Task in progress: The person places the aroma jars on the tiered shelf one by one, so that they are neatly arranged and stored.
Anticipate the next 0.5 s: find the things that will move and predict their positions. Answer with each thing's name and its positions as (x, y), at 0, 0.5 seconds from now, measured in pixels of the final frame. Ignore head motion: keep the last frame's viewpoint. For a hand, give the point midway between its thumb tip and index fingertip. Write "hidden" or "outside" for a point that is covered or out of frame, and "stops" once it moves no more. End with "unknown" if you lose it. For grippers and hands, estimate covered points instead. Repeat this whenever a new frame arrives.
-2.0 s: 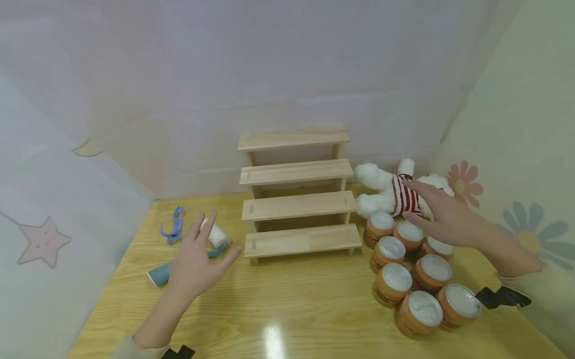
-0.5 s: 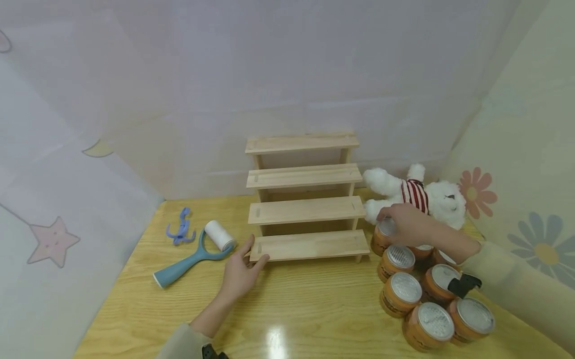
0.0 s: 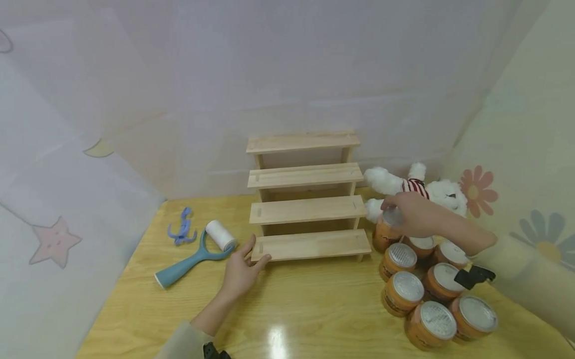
orange aroma jar with silver lid: (388, 228) (376, 181)
right hand: (378, 221) (363, 169)

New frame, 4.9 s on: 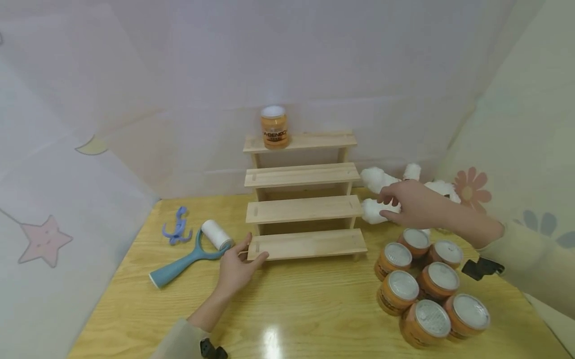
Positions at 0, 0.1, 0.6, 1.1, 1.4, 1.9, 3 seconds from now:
orange aroma jar with silver lid: (393, 261) (393, 261) (393, 261) (393, 261) (391, 262) (390, 261) (381, 190)
right hand: (372, 210) (374, 215) (375, 236) (374, 243) (375, 253) (377, 257) (368, 181)

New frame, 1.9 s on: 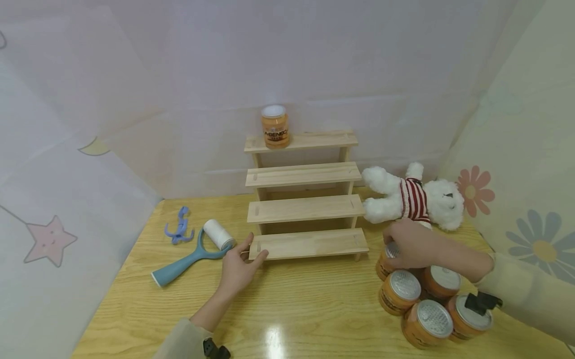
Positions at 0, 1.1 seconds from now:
orange aroma jar with silver lid: (392, 260) (382, 190)
right hand: (378, 257) (369, 181)

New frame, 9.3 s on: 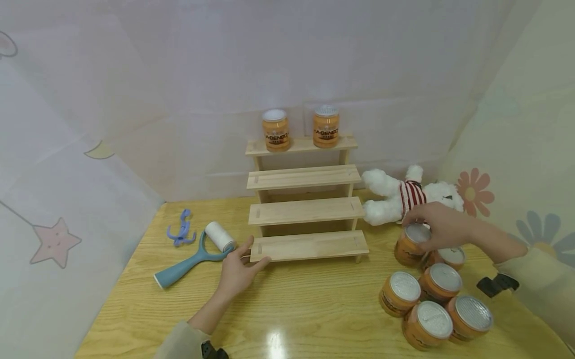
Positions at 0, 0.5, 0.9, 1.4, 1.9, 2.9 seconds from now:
orange aroma jar with silver lid: (412, 244) (405, 229) (399, 222) (387, 214) (360, 199) (309, 181)
right hand: (402, 237) (394, 222) (388, 215) (377, 207) (349, 192) (298, 174)

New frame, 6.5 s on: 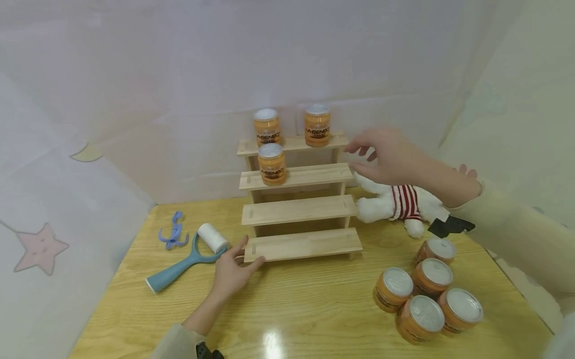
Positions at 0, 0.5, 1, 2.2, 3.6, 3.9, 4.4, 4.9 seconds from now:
orange aroma jar with silver lid: (393, 289) (393, 289) (393, 289) (391, 290) (383, 256) (380, 234) (369, 205) (352, 178)
right hand: (342, 160) (366, 203) (374, 233) (377, 285) (377, 251) (373, 230) (360, 200) (344, 174)

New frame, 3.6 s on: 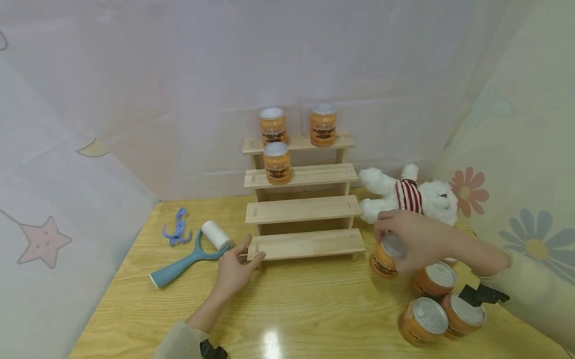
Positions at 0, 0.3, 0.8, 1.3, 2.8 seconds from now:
orange aroma jar with silver lid: (388, 256) (386, 235) (375, 206) (358, 178) (329, 158)
right hand: (381, 252) (378, 231) (366, 201) (350, 175) (321, 154)

